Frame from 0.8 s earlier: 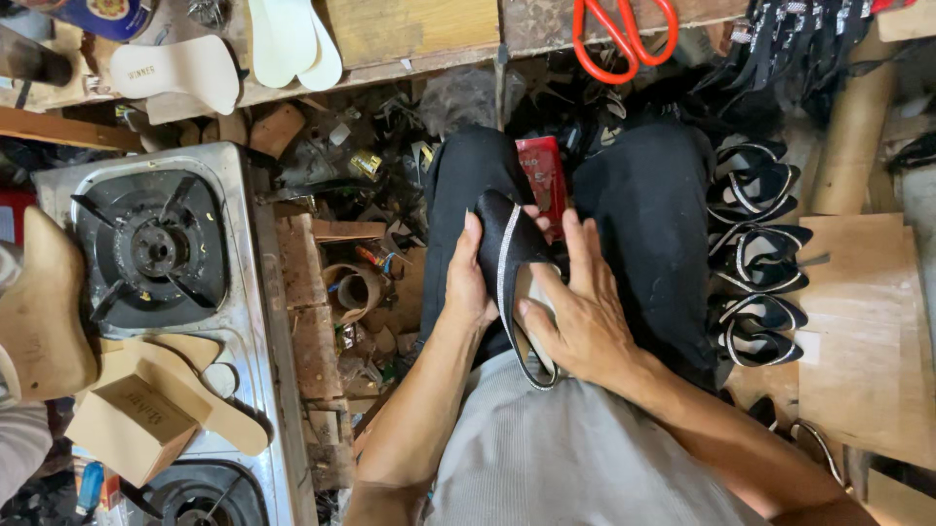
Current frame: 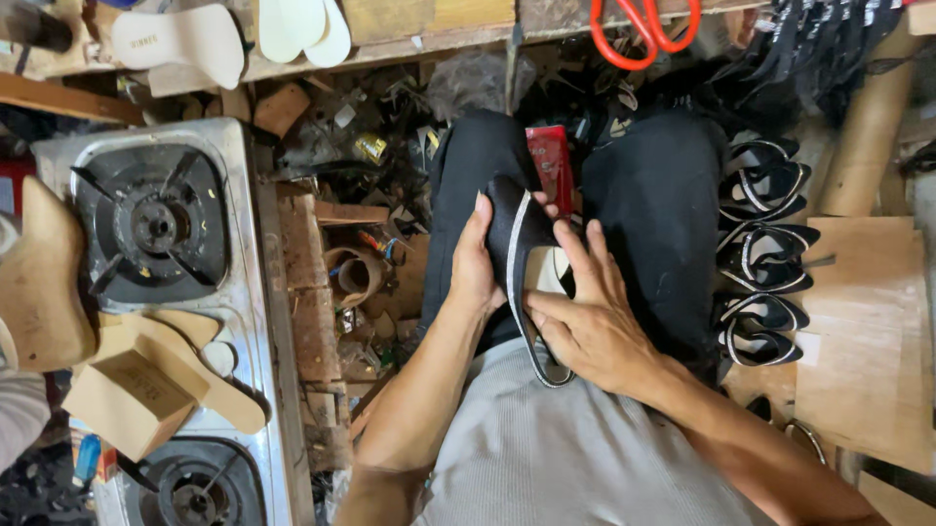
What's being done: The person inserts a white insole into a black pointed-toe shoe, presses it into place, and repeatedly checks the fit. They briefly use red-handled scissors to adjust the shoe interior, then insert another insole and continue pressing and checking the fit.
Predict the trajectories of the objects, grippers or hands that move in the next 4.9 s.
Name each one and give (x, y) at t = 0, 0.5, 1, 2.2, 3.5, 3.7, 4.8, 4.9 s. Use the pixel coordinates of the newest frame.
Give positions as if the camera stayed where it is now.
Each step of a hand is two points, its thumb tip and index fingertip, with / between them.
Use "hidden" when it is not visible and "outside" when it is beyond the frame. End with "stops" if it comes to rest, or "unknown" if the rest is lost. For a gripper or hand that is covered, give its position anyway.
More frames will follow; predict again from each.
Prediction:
black pointed-toe shoe with rhinestone trim: (529, 278) (502, 257) (521, 253) (502, 236) (476, 230) (479, 218) (514, 253) (516, 254)
left hand: (481, 195)/(542, 195) (427, 190)/(489, 177) (435, 183)/(504, 162) (399, 171)/(478, 144) (358, 179)/(426, 139) (369, 168)/(434, 136) (417, 174)/(492, 156) (419, 175)/(493, 159)
right hand: (538, 317)/(525, 299) (595, 338)/(582, 298) (550, 311)/(562, 302) (545, 323)/(568, 275) (576, 272)/(564, 251) (576, 251)/(555, 240) (545, 283)/(553, 299) (552, 292)/(548, 301)

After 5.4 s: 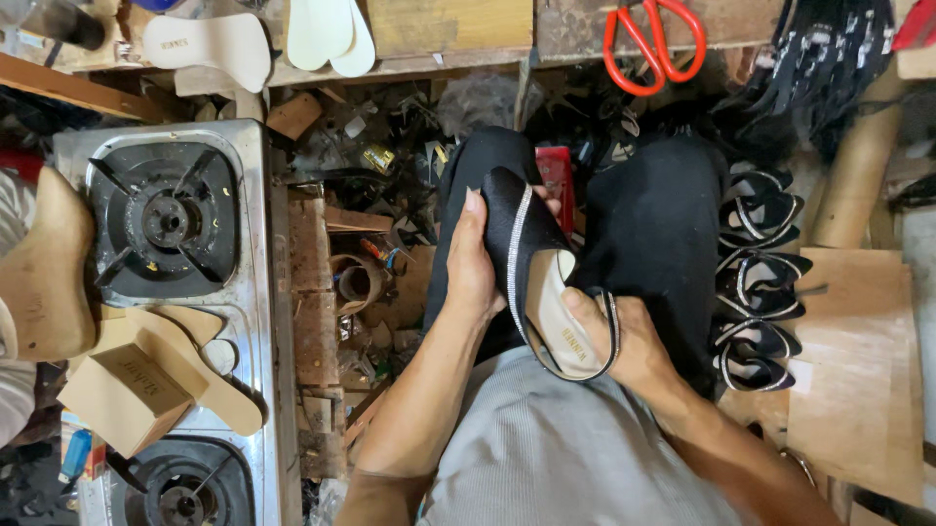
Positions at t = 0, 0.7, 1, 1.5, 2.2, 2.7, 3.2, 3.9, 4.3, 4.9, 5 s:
black pointed-toe shoe with rhinestone trim: (541, 270) (566, 304) (566, 303) (562, 300) (558, 294) (556, 295) (557, 295) (548, 296) (556, 297) stops
left hand: (466, 192)/(534, 189) (504, 215)/(554, 214) (507, 218)/(555, 216) (504, 217)/(553, 216) (496, 212)/(544, 212) (492, 209)/(543, 209) (500, 211)/(542, 210) (492, 212)/(537, 209) (496, 209)/(555, 208) (505, 220)/(544, 216) (502, 218)/(541, 215)
right hand: (574, 301)/(575, 330) (592, 332)/(588, 352) (596, 341)/(598, 357) (596, 347)/(601, 363) (592, 329)/(595, 353) (589, 332)/(585, 351) (570, 322)/(572, 274) (592, 368)/(579, 338) (599, 343)/(590, 310) (583, 330)/(579, 313) (590, 329)/(586, 310)

